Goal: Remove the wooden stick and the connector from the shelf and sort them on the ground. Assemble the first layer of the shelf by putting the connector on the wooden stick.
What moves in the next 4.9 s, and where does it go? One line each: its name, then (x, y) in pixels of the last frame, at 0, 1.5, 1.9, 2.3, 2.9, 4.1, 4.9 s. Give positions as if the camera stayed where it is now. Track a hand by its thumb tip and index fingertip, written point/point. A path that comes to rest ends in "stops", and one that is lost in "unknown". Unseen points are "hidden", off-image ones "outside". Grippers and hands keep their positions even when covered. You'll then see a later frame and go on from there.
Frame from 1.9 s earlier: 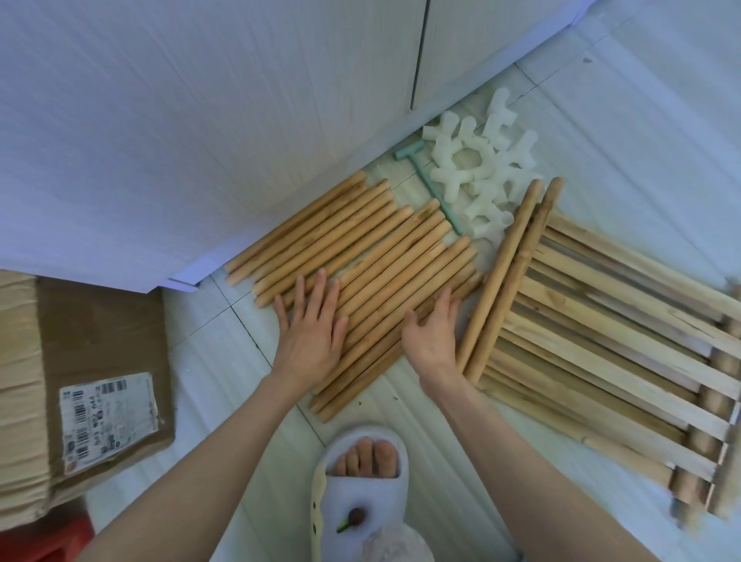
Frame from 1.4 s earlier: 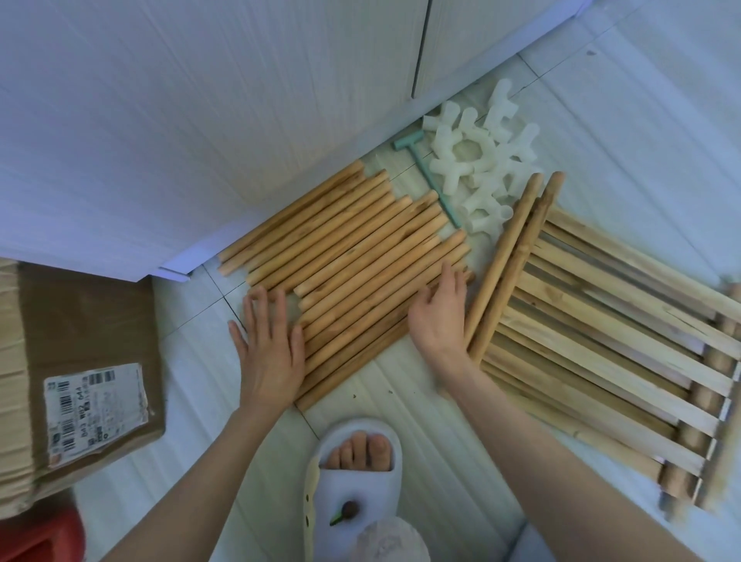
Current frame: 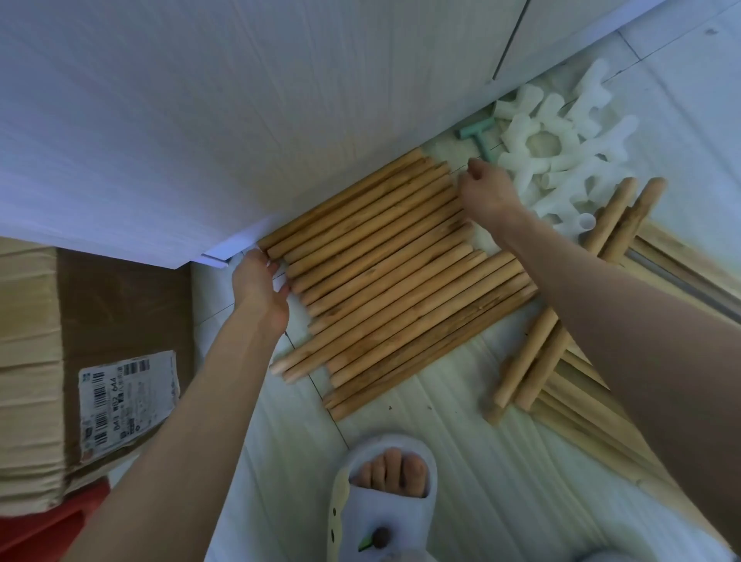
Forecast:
row of wooden sticks: (388, 276) (392, 272) (393, 273) (393, 275) (384, 270) (363, 218) (363, 218)
slatted wooden shelf panel: (677, 290) (677, 290) (677, 290) (677, 290) (677, 290) (718, 377) outside
stacked pair of slatted wooden panels: (602, 429) (602, 429) (602, 429) (602, 429) (602, 429) (694, 441) outside
left hand: (266, 254)/(279, 241) (284, 343)/(284, 343) (287, 366)/(309, 356) (293, 361)/(316, 352) (316, 377)/(336, 368) (561, 384)/(535, 317) outside
right hand: (468, 175)/(467, 172) (502, 206)/(493, 238) (521, 212)/(508, 256) (517, 221)/(520, 264) (503, 236)/(510, 253) outside outside

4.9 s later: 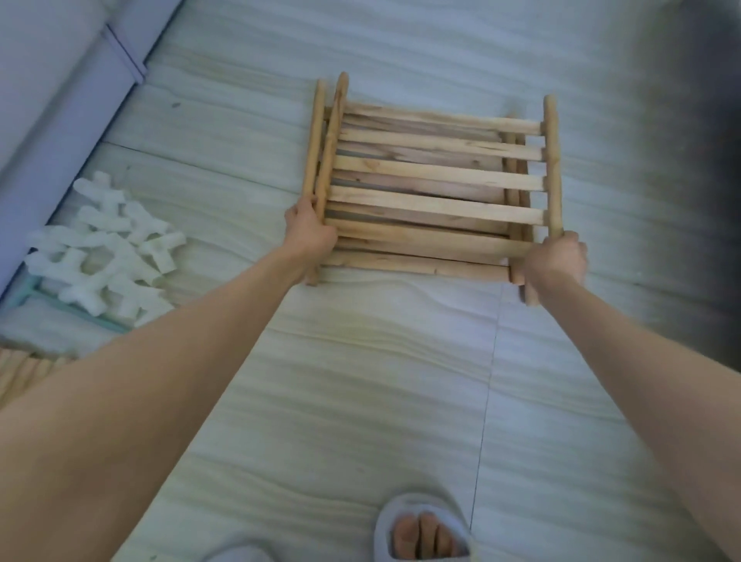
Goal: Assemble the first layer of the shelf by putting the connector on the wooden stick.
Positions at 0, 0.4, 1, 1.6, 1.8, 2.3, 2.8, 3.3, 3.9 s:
slatted wooden shelf panel: (434, 176) (451, 196) (377, 406) (413, 353) (410, 343) (409, 351) stops
white plastic connector: hidden hidden hidden hidden hidden hidden (164, 300) (262, 451) (290, 472)
left hand: (326, 226)/(313, 198) (335, 253)/(304, 219) (190, 468)/(207, 472) (276, 415)/(285, 405) (270, 413)/(282, 404) (135, 353)/(120, 295) (163, 327)/(173, 300) (243, 440)/(248, 445) (282, 470)/(288, 456)
right hand: (549, 251)/(560, 244) (579, 269)/(565, 269) (543, 484)/(528, 475) (538, 431)/(534, 430) (518, 419)/(525, 415) (335, 397)/(327, 350) (339, 424)/(331, 397) (320, 442)/(316, 417) (306, 462)/(302, 473)

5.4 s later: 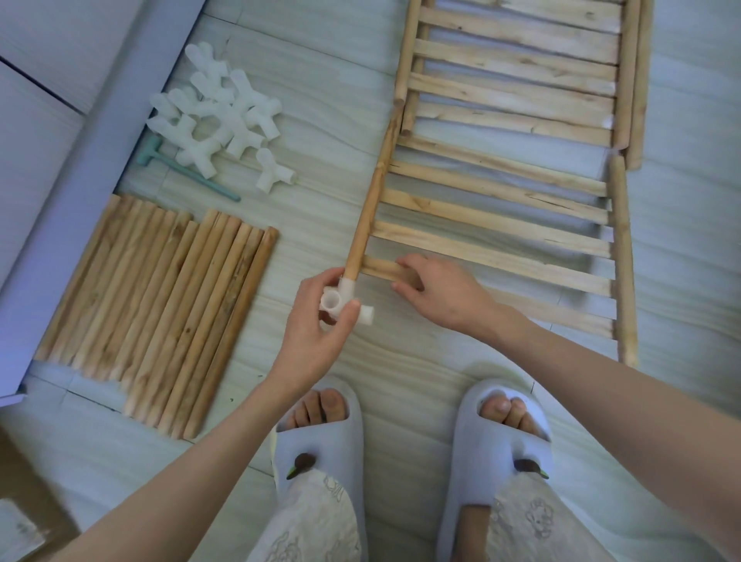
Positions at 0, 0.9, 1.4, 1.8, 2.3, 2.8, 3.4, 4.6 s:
slatted wooden shelf panel: (498, 226) (508, 236) (505, 246) (492, 247) (497, 251) (497, 251) (497, 251) (525, 203)
single round wooden stick: (232, 333) (232, 333) (232, 333) (232, 333) (237, 323) (303, 287) (457, 303) (582, 293)
white plastic connector: (344, 304) (337, 295) (336, 307) (351, 328) (359, 336) (359, 336) (359, 336) (368, 257)
left hand: (358, 299)/(349, 269) (347, 278)/(367, 258) (344, 276)/(362, 260) (322, 295)/(314, 263) (249, 313)/(238, 295) (372, 263)/(375, 236) (407, 302)/(408, 278) (370, 213)/(373, 222)
right hand: (391, 281)/(392, 263) (378, 253)/(395, 283) (377, 264)/(404, 300) (391, 304)/(391, 293) (401, 298)/(396, 288) (413, 254)/(395, 227) (430, 302)/(427, 287) (488, 287)/(522, 303)

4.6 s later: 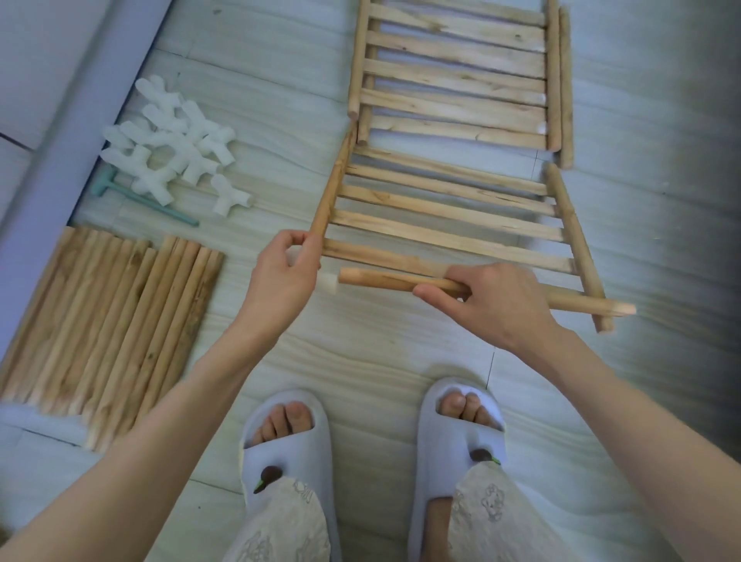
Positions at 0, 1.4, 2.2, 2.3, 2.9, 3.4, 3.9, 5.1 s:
slatted wooden shelf panel: (452, 217) (397, 222) (486, 229) (484, 233) (497, 220) (465, 243) (391, 199) (457, 151)
single round wooden stick: (486, 293) (549, 260) (629, 278) (605, 291) (609, 271) (581, 71) (420, 55) (417, 26)
white plastic connector: (315, 273) (257, 227) (374, 366) (413, 378) (448, 352) (730, 323) outside outside
left hand: (317, 232)/(321, 240) (252, 166)/(303, 215) (399, 227)/(375, 306) (439, 296)/(420, 349) (435, 343)/(441, 327) (305, 139)/(309, 98) (217, 127)/(219, 118) (217, 179)/(183, 104)
right hand: (422, 293)/(460, 305) (374, 271)/(433, 245) (540, 112)/(660, 98) (576, 163)/(698, 154) (598, 234)/(599, 211) (470, 77)/(422, 39) (352, 106)/(332, 94) (361, 139)/(337, 114)

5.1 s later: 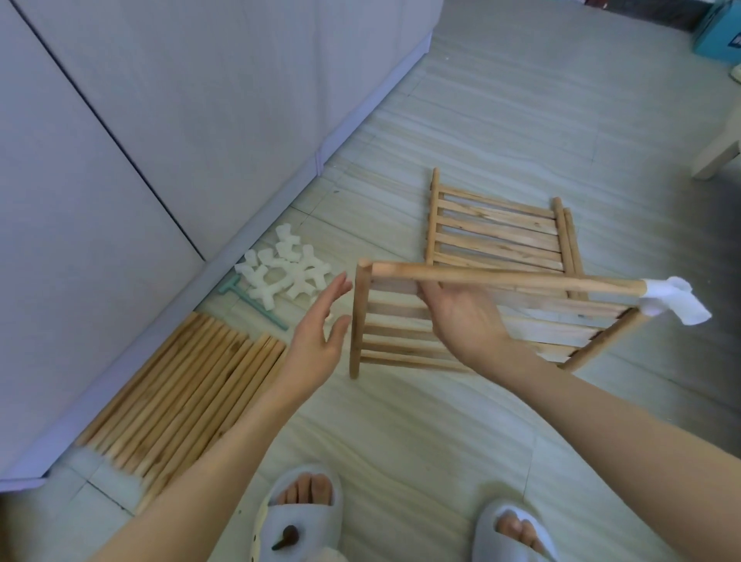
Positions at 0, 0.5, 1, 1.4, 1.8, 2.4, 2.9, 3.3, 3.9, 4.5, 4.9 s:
slatted wooden shelf panel: (509, 327) (506, 285) (504, 281) (506, 285) (506, 287) (505, 285) (541, 279) (533, 269) (536, 273) (474, 264) (458, 298)
single round wooden stick: (507, 279) (517, 256) (514, 255) (509, 254) (507, 255) (511, 249) (518, 250) (517, 241) (528, 248) (554, 216) (546, 230)
white plastic connector: (674, 298) (638, 261) (660, 261) (668, 262) (670, 264) (668, 258) (670, 254) (669, 251) (670, 269) (680, 249) (647, 290)
white plastic connector: hidden (321, 308) (319, 237) (361, 205) (380, 208) (387, 216) (384, 224) (362, 204) (386, 223) (415, 180) (435, 158)
left hand: (349, 314)/(350, 273) (324, 316)/(306, 291) (319, 240)/(307, 236) (364, 212)/(362, 187) (378, 217)/(382, 184) (389, 214)/(390, 195) (386, 223)/(387, 202) (362, 200)/(361, 179) (393, 222)/(377, 186) (401, 197)/(402, 165) (411, 174)/(419, 182)
right hand: (446, 307)/(433, 290) (447, 274)/(437, 266) (443, 270)/(431, 258) (441, 270)/(429, 258) (438, 264)/(426, 257) (441, 261)/(429, 251) (411, 253)/(425, 226) (423, 235)/(440, 241) (417, 235)/(434, 237) (449, 192)/(451, 191) (464, 180)/(456, 183)

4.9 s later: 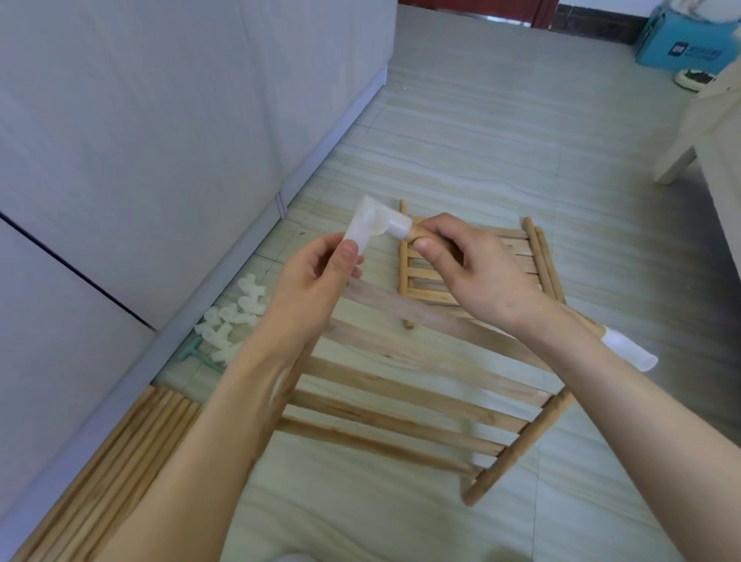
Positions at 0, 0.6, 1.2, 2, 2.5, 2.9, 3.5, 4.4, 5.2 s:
slatted wooden shelf panel: (423, 369) (432, 373) (432, 387) (414, 457) (437, 505) (425, 508) (428, 504) (467, 456) (416, 415)
single round wooden stick: (509, 283) (507, 287) (508, 298) (518, 379) (549, 430) (545, 436) (545, 438) hidden (505, 397)
white plastic connector: (629, 349) (633, 350) (634, 364) (609, 500) (635, 560) (627, 561) outside hidden outside
white plastic connector: (374, 221) (370, 230) (373, 237) (414, 268) (434, 319) (429, 324) (432, 328) (386, 290) (305, 362)
left hand: (353, 237)/(366, 241) (360, 268)/(360, 242) (361, 280)/(356, 248) (398, 298)/(394, 268) (422, 337)/(418, 308) (418, 344)/(415, 320) (416, 360)/(399, 329) (373, 322)/(372, 333) (307, 286)/(331, 334)
right hand: (414, 236)/(407, 236) (410, 242)/(398, 241) (410, 251)/(405, 257) (402, 244)/(404, 268) (429, 294)/(431, 321) (425, 301)/(427, 323) (431, 303)/(428, 325) (393, 242)/(404, 289) (380, 387)/(361, 378)

